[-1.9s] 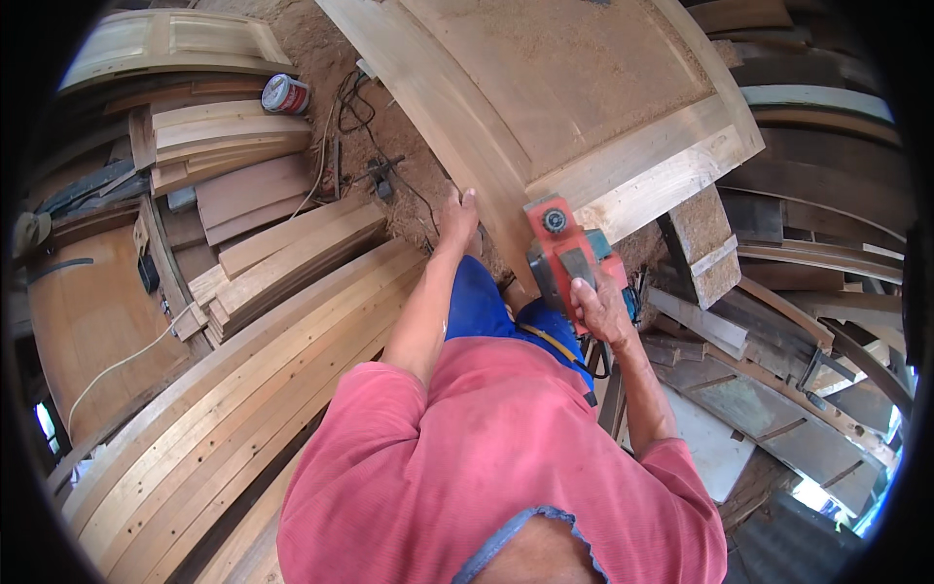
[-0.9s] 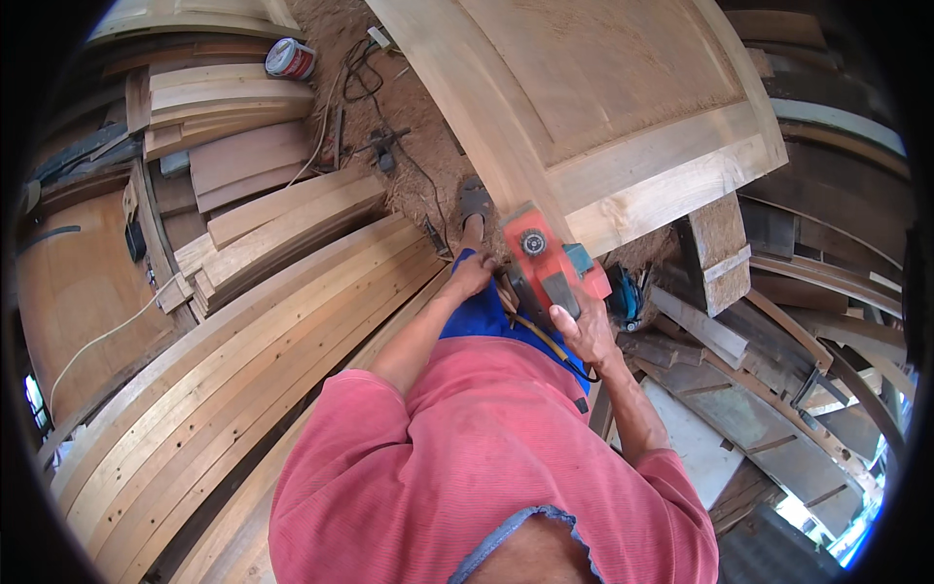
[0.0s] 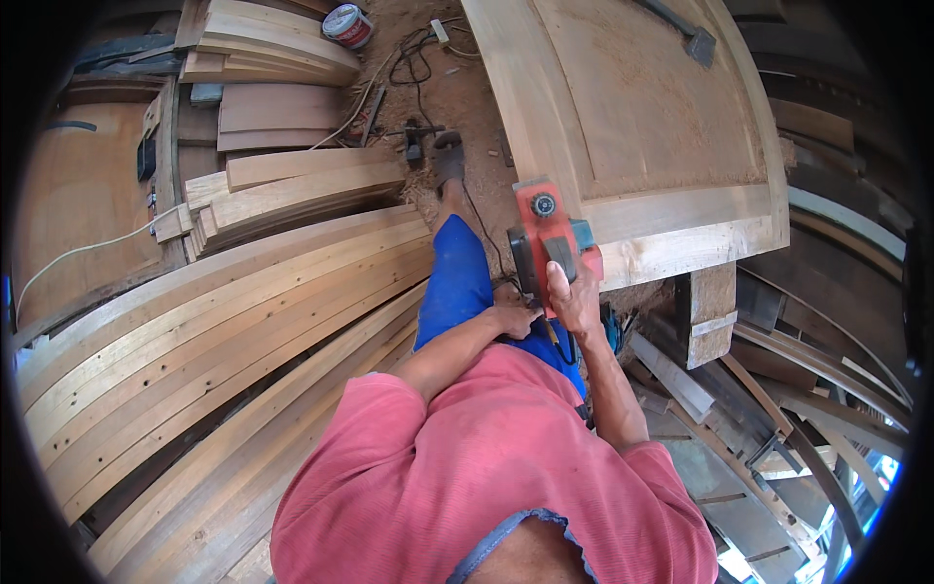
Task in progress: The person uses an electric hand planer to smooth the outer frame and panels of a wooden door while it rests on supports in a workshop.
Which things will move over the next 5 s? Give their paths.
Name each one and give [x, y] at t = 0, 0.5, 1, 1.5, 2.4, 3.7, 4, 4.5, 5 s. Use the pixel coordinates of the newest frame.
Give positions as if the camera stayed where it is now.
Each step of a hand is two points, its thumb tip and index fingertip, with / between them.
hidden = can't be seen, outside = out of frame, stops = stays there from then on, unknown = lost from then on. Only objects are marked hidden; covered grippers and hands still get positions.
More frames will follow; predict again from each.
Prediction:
red electric hand planer: [550, 244] [541, 203] [536, 166] [525, 135] [505, 80] [485, 22] [476, 11] outside outside
black power cord with yellow tape: [549, 331] [537, 309] [521, 279] [515, 255] [495, 215] [478, 159] [471, 145] [462, 114] [442, 83]
left hand: [527, 331]/[541, 309] [531, 327]/[546, 305] [517, 308]/[523, 289] [515, 293]/[517, 274] [503, 270]/[500, 250] [486, 239]/[482, 223] [481, 229]/[477, 216] [468, 211]/[463, 201] [449, 187]/[446, 179]
right hand: [550, 264]/[553, 266] [541, 214]/[545, 226] [539, 171]/[543, 200] [528, 134]/[535, 167] [512, 69]/[516, 101] [488, 5]/[495, 33] outside/[488, 18] outside/[480, 1] outside

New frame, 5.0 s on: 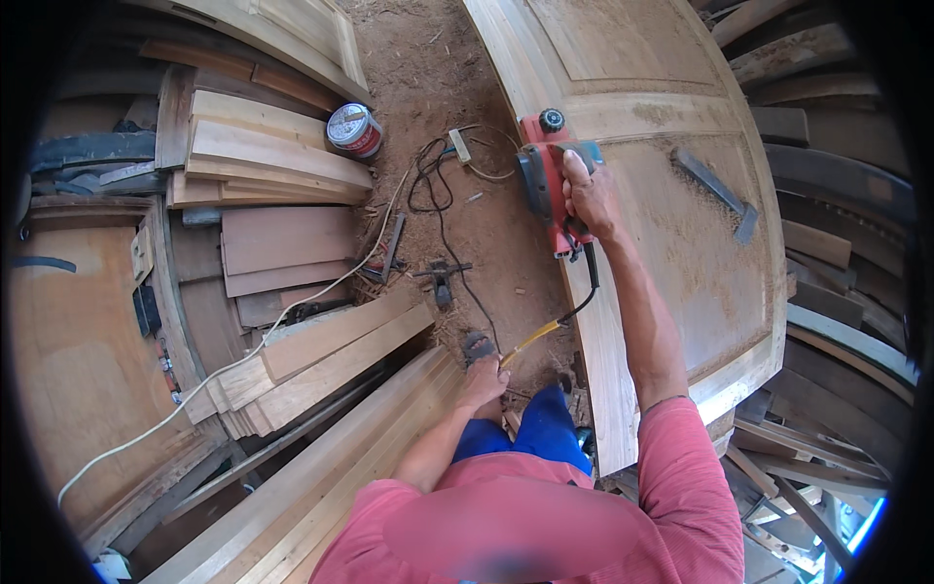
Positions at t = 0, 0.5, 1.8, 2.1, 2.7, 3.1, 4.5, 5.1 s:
red electric hand planer: [558, 178] [546, 146] [516, 68] [511, 53] [498, 30] [491, 21] outside outside
black power cord with yellow tape: [537, 334] [510, 301] [456, 201] [461, 197] [509, 119] [492, 91] [478, 61] [466, 37]
left hand: [505, 372]/[498, 359] [465, 321]/[462, 315] [395, 194]/[387, 179] [400, 196]/[393, 181] [547, 219]/[530, 215] [540, 147]/[523, 149] [546, 151]/[515, 150] [532, 122]/[504, 127]
right hand: [566, 153]/[564, 182] [550, 126]/[552, 156] [516, 53]/[521, 79] [508, 34]/[516, 64] [498, 12]/[506, 40] outside/[496, 23] outside outside

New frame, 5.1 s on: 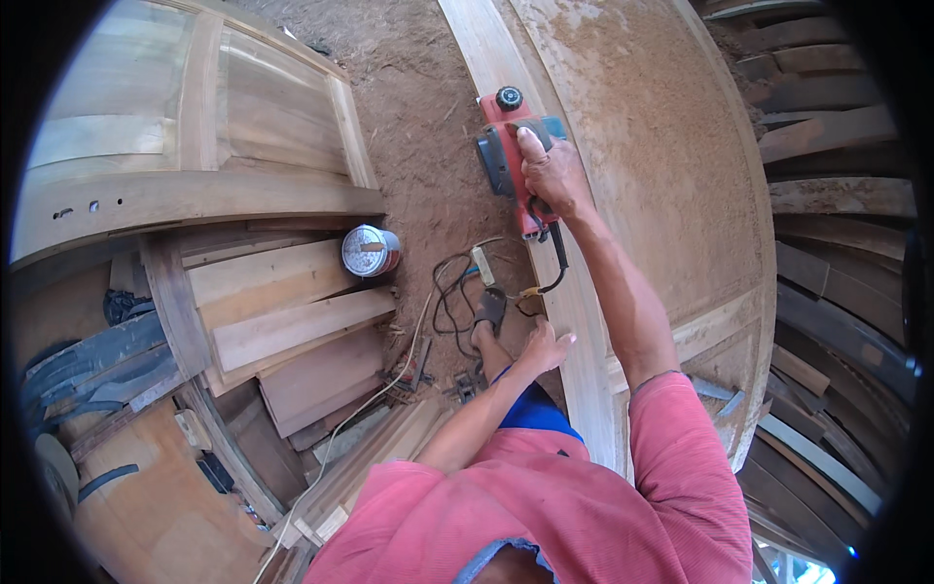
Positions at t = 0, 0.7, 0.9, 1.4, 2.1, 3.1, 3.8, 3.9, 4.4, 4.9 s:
red electric hand planer: [520, 158] [511, 123] [509, 114] [497, 89] [471, 49] [458, 2] outside outside outside outside
black power cord with yellow tape: [528, 293] [523, 258] [521, 248] [510, 220] [486, 152] [463, 70] [451, 42] [450, 41] [442, 22] [436, 7]
left hand: [573, 337]/[543, 322] [574, 340]/[544, 325] [573, 336]/[544, 321] [556, 275]/[520, 256] [536, 208]/[516, 207] [516, 130]/[515, 135] [509, 103]/[495, 116] [510, 107]/[491, 118] [517, 118]/[490, 129] [504, 81]/[481, 96]
right hand: [523, 130]/[524, 151] [510, 90]/[518, 121] [508, 82]/[512, 108] [497, 59]/[508, 94] [475, 24]/[488, 54] outside/[466, 5] outside outside outside outside

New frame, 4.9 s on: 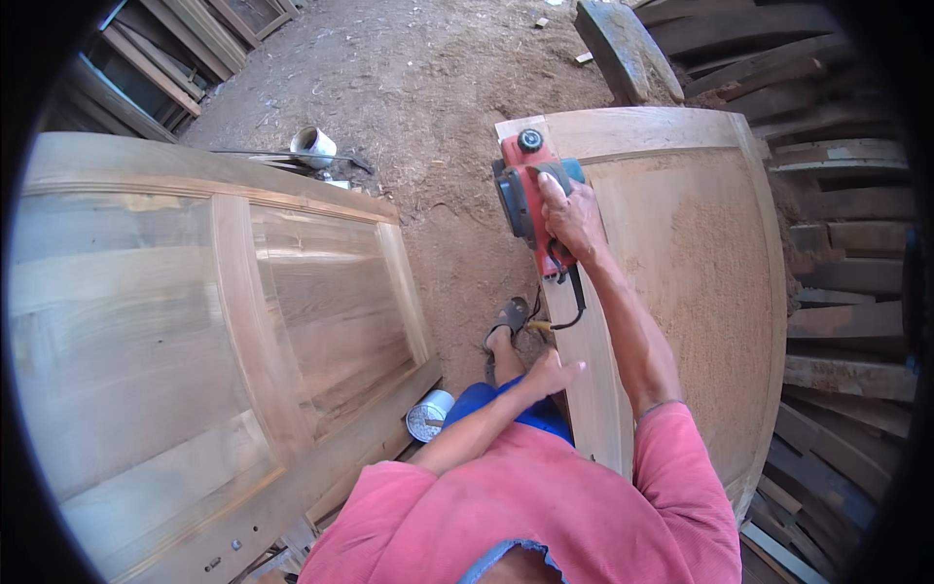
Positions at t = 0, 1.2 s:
red electric hand planer: [539, 197] [566, 118]
black power cord with yellow tape: [539, 324] [532, 237]
left hand: [584, 369]/[557, 356] [529, 331]/[518, 320]
right hand: [542, 174]/[548, 199] [583, 106]/[570, 118]

